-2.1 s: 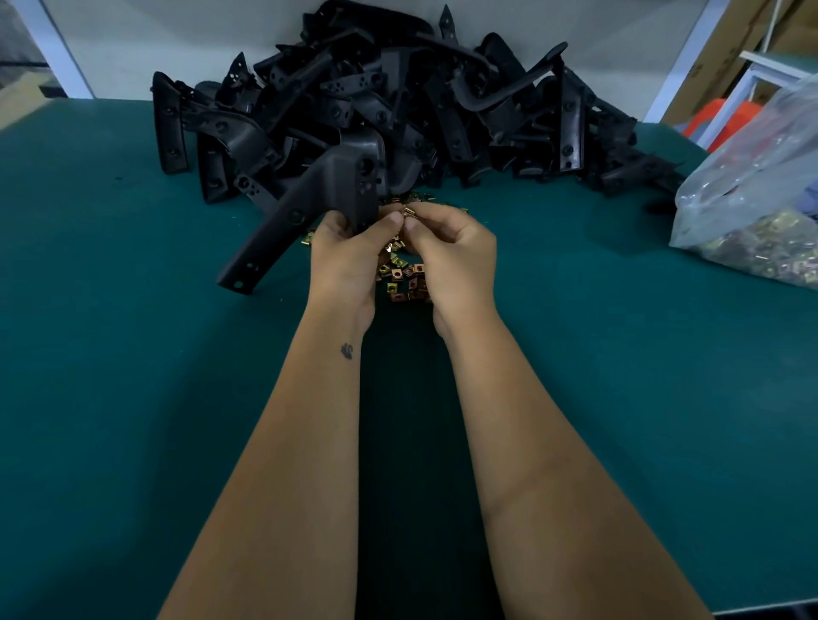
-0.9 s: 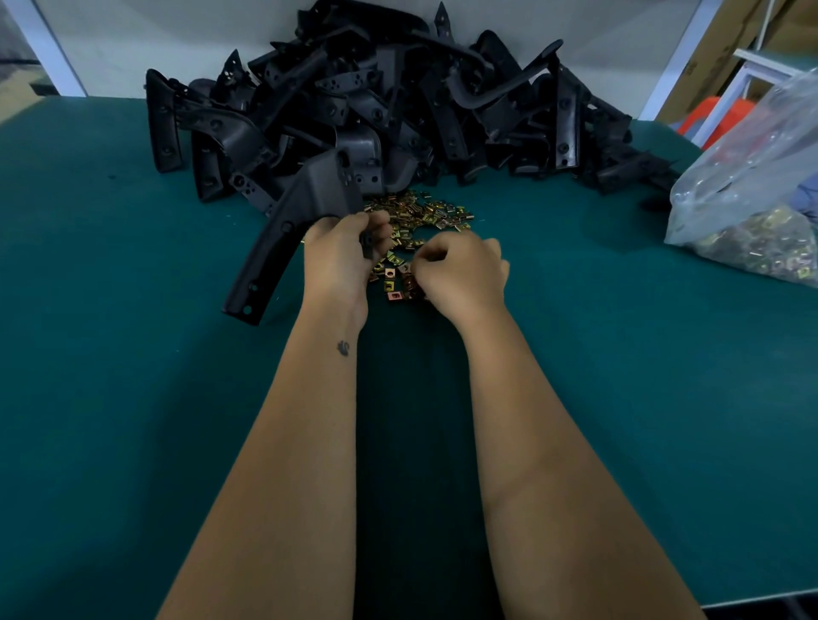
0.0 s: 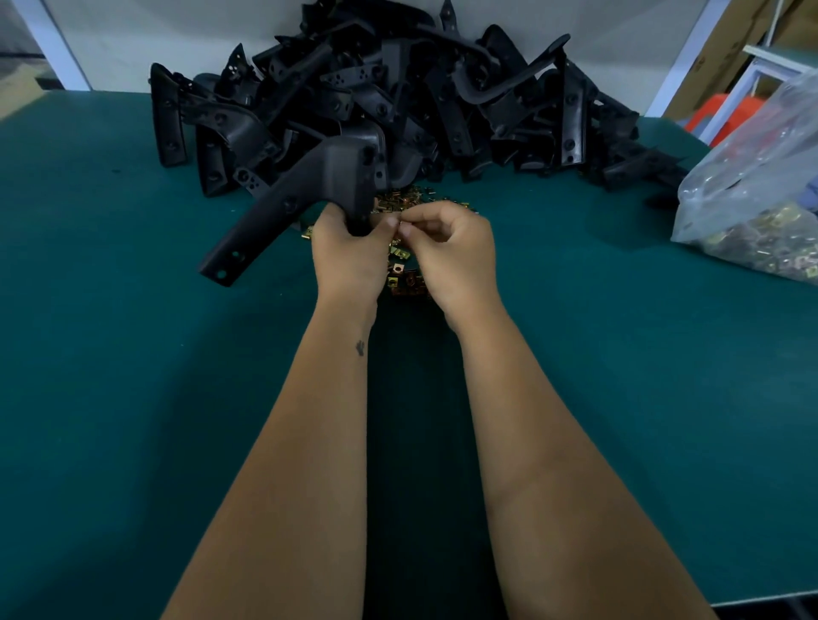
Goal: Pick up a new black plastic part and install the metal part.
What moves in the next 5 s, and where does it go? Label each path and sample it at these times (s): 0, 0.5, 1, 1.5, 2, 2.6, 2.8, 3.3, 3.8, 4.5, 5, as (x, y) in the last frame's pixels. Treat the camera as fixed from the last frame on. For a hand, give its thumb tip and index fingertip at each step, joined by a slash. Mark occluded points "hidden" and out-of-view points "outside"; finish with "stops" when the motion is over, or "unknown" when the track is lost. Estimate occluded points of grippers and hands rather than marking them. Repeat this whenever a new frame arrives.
black angled plastic part: (311, 183) (313, 175) (318, 187) (326, 192) (353, 196) (364, 196) (367, 195) (366, 175) (366, 175) (374, 177) (366, 173)
yellow brass metal clip: hidden hidden hidden (407, 208) (420, 200) (428, 194) (432, 193) (431, 192) (432, 192) (431, 203) (425, 200)
left hand: (390, 220)/(380, 212) (401, 218)/(389, 202) (396, 223)/(395, 211) (397, 214)/(398, 207) (386, 214)/(410, 219) (393, 215)/(417, 227) (393, 216)/(419, 229) (397, 179)/(425, 226) (398, 181)/(430, 223) (403, 187)/(423, 239) (402, 184)/(426, 237)
right hand: (403, 229)/(398, 218) (416, 214)/(417, 206) (430, 233)/(414, 223) (410, 218)/(405, 202) (428, 210)/(423, 194) (436, 210)/(435, 200) (438, 205)/(438, 194) (426, 203)/(429, 195) (423, 204)/(426, 198) (427, 216)/(433, 217) (418, 209)/(431, 219)

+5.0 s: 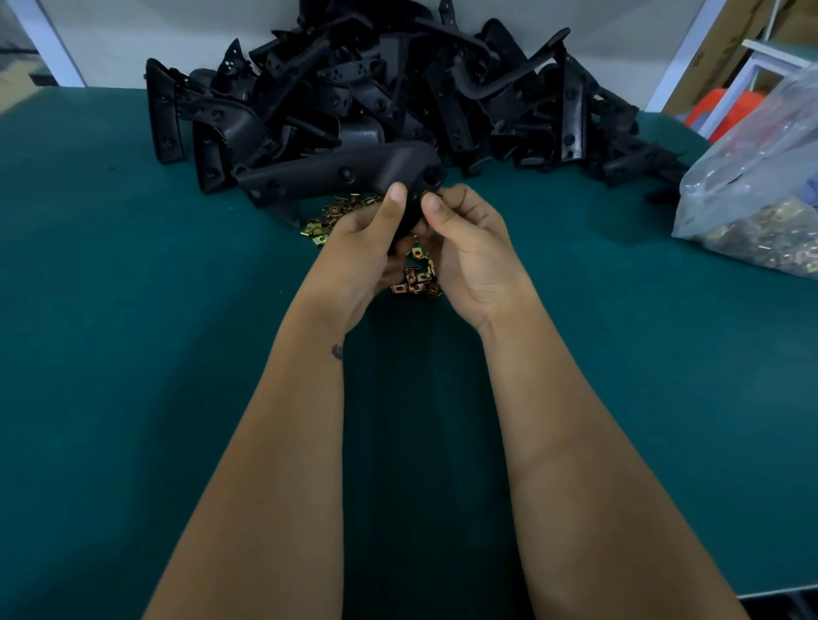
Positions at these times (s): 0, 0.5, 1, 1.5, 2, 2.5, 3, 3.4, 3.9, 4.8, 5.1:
black angled plastic part: (366, 169) (381, 185) (273, 187) (284, 192) (322, 189) (333, 182) (338, 183) (353, 175) (364, 178) stops
yellow brass metal clip: (426, 196) (370, 178) (317, 161) (337, 170) (371, 161) (377, 159) (378, 174) (400, 162) (408, 162) stops
copper-colored metal clip: hidden hidden hidden hidden (411, 214) (409, 213) (446, 200) (413, 206) (416, 209) stops
left hand: (402, 180)/(427, 234) (405, 183)/(427, 242) (326, 212)/(342, 204) (338, 220)/(349, 215) (370, 210)/(387, 220) (401, 212)/(398, 203) (382, 217)/(387, 210) (389, 218)/(403, 206) (395, 217)/(405, 208) (401, 220)/(416, 209) (402, 221)/(418, 211)
right hand: (419, 205)/(432, 215) (418, 202)/(427, 212) (421, 239)/(403, 226) (391, 255)/(403, 253) (412, 217)/(409, 202) (415, 217)/(409, 208) (456, 206)/(447, 197) (420, 214)/(414, 206) (423, 214)/(415, 207) (417, 213)/(418, 209) (418, 213)/(422, 207)

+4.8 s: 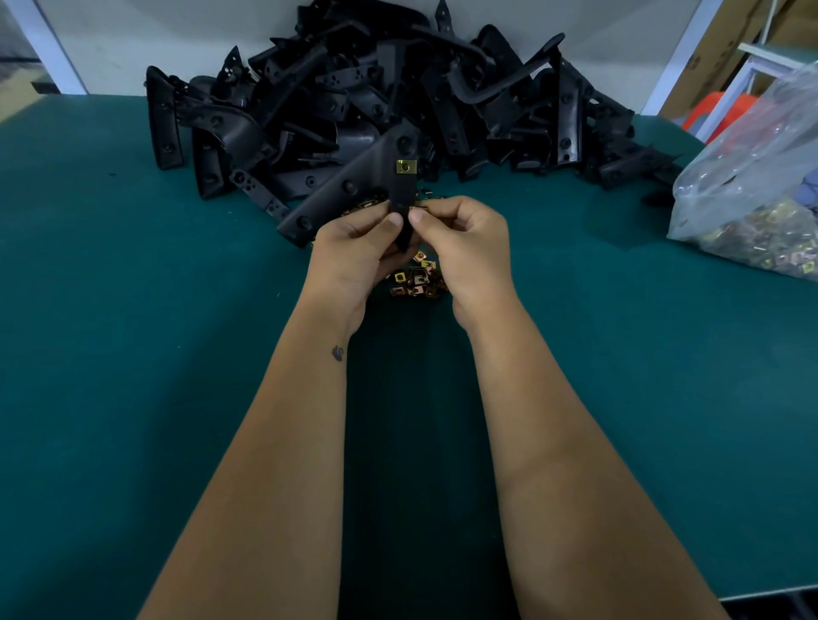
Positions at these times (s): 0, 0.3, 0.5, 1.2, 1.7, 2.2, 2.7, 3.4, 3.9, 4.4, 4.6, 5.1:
black angled plastic part: (366, 175) (364, 177) (361, 179) (361, 190) (367, 192) (362, 191) (356, 190) (363, 201) (351, 190) (354, 196) (361, 189) (380, 193)
yellow brass metal clip: (406, 166) (409, 166) (407, 164) (404, 163) (408, 158) (408, 157) (405, 163) (412, 178) (391, 154) (397, 167) (412, 173) (443, 190)
copper-colored metal clip: (412, 211) (415, 211) (414, 210) (414, 209) (416, 205) (419, 203) (410, 210) (403, 221) (394, 202) (398, 212) hidden hidden
left hand: (397, 223)/(412, 212) (398, 225)/(414, 214) (399, 224)/(414, 215) (396, 220)/(411, 220) (390, 211)/(413, 215) (395, 221)/(411, 214) (394, 218)/(408, 221) (400, 229)/(409, 230) (383, 210)/(399, 210) (391, 219)/(404, 220) (400, 226)/(415, 223) (418, 237)/(434, 236)
right hand: (412, 216)/(414, 213) (413, 216)/(417, 211) (413, 217)/(415, 211) (413, 216)/(412, 217) (420, 210)/(417, 211) (422, 208)/(416, 211) (411, 213)/(409, 219) (403, 223)/(407, 233) (438, 182)/(397, 203) (416, 202)/(414, 233) (400, 192)/(409, 203) (422, 186)/(428, 214)

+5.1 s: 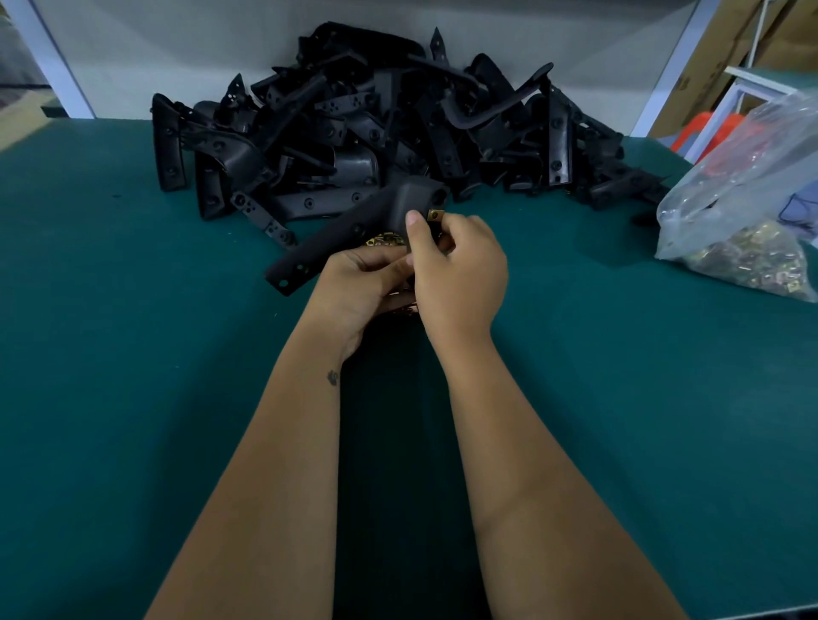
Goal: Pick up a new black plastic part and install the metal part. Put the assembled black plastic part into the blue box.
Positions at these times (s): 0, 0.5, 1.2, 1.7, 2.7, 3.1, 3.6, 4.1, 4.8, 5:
black angled plastic part: (374, 217) (426, 196) (497, 195) outside outside hidden hidden hidden hidden hidden
black angled plastic part: hidden hidden hidden hidden hidden hidden hidden hidden (379, 167) (426, 174)
yellow brass metal clip: (436, 215) (479, 187) (558, 171) outside hidden hidden hidden hidden hidden hidden
copper-colored metal clip: hidden hidden (555, 220) outside hidden hidden hidden hidden hidden hidden
left hand: (411, 259)/(428, 258) (378, 221)/(397, 217) (434, 233)/(435, 271) outside outside outside (443, 260)/(476, 276) (349, 261)/(379, 262) stops
right hand: (415, 211)/(421, 237) (448, 215)/(454, 215) (477, 220)/(467, 231) outside outside outside (488, 243)/(472, 235) (397, 202)/(390, 174) (382, 168)/(392, 167) (457, 159)/(463, 136)

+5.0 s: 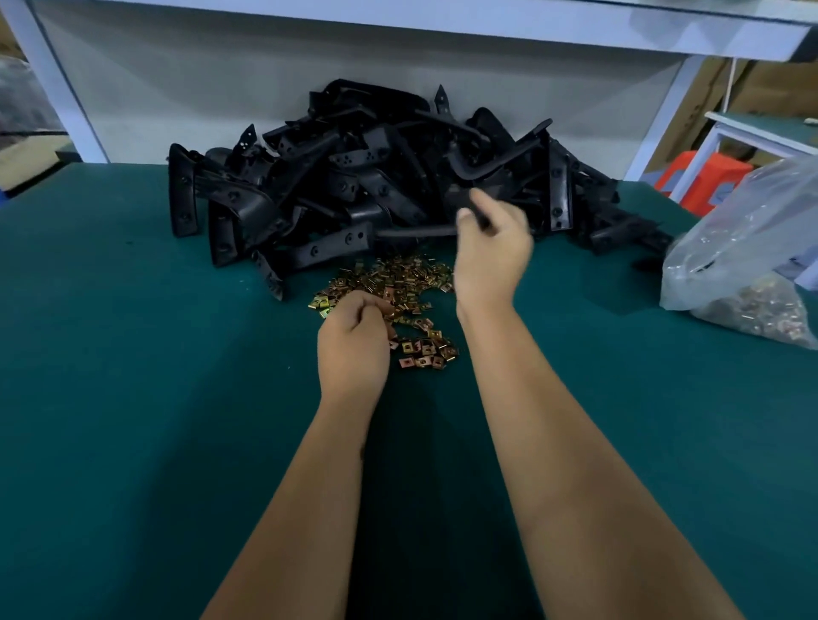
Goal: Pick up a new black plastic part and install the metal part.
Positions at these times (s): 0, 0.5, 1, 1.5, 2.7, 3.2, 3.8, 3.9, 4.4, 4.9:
black angled plastic part: (437, 228) (423, 284) (353, 271) (288, 276) (330, 279) (309, 285) (303, 280) stops
gold metal clip: hidden hidden hidden hidden (427, 289) (420, 293) (395, 314) (395, 315) (401, 306) (402, 305)
left hand: (362, 315)/(391, 311) (403, 301)/(412, 281) (382, 298)/(361, 259) (338, 315)/(298, 278) (383, 288)/(355, 274) (411, 299)/(349, 280) (387, 298)/(344, 283) (385, 296)/(342, 281) (386, 299)/(349, 288) (386, 300)/(350, 290)
right hand: (468, 214)/(473, 193) (464, 291)/(506, 259) (405, 298)/(422, 272) (400, 342)/(404, 324) (431, 300)/(423, 276) (422, 296)/(419, 287) (400, 313)/(391, 292) (398, 316)/(392, 295) (403, 319)/(403, 303) (404, 319)/(404, 301)

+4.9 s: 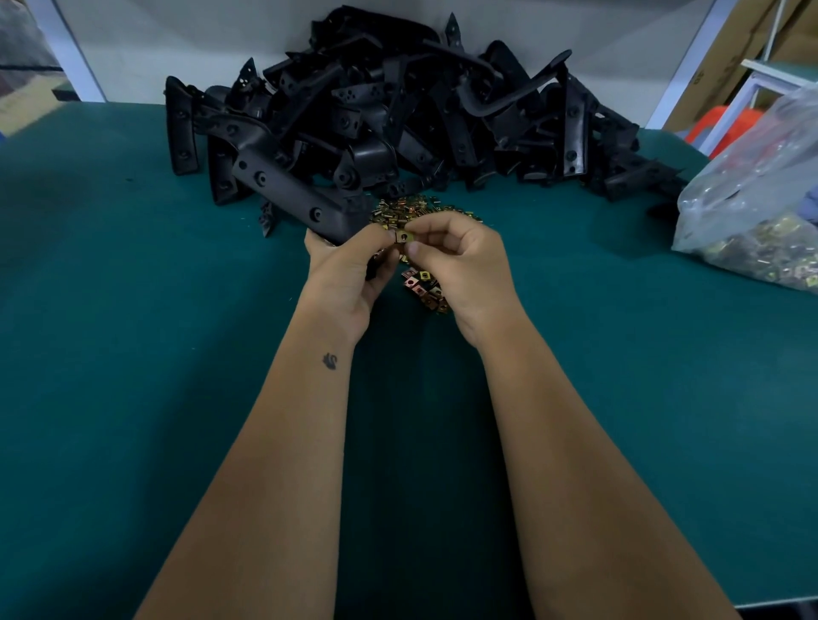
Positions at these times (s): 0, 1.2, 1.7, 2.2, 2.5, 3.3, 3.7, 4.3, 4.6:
black angled plastic part: (308, 208) (327, 194) (342, 192) (349, 193) (350, 196) (351, 201) (379, 198) (249, 196) (276, 192)
gold metal clip: (404, 236) (434, 218) (423, 222) (424, 224) (425, 225) (418, 221) (449, 206) (314, 161) (352, 171)
left hand: (389, 233)/(352, 224) (420, 227)/(344, 201) (432, 240)/(355, 198) (440, 244)/(366, 200) (445, 245)/(377, 226) (441, 243)/(374, 228) (398, 230)/(403, 214) (295, 218)/(293, 216) (318, 216)/(315, 206)
right hand: (407, 252)/(406, 231) (440, 223)/(441, 216) (426, 228)/(424, 223) (422, 231)/(424, 225) (424, 232)/(430, 227) (416, 230)/(412, 228) (453, 207)/(441, 201) (370, 278)/(367, 260) (385, 279)/(380, 267)

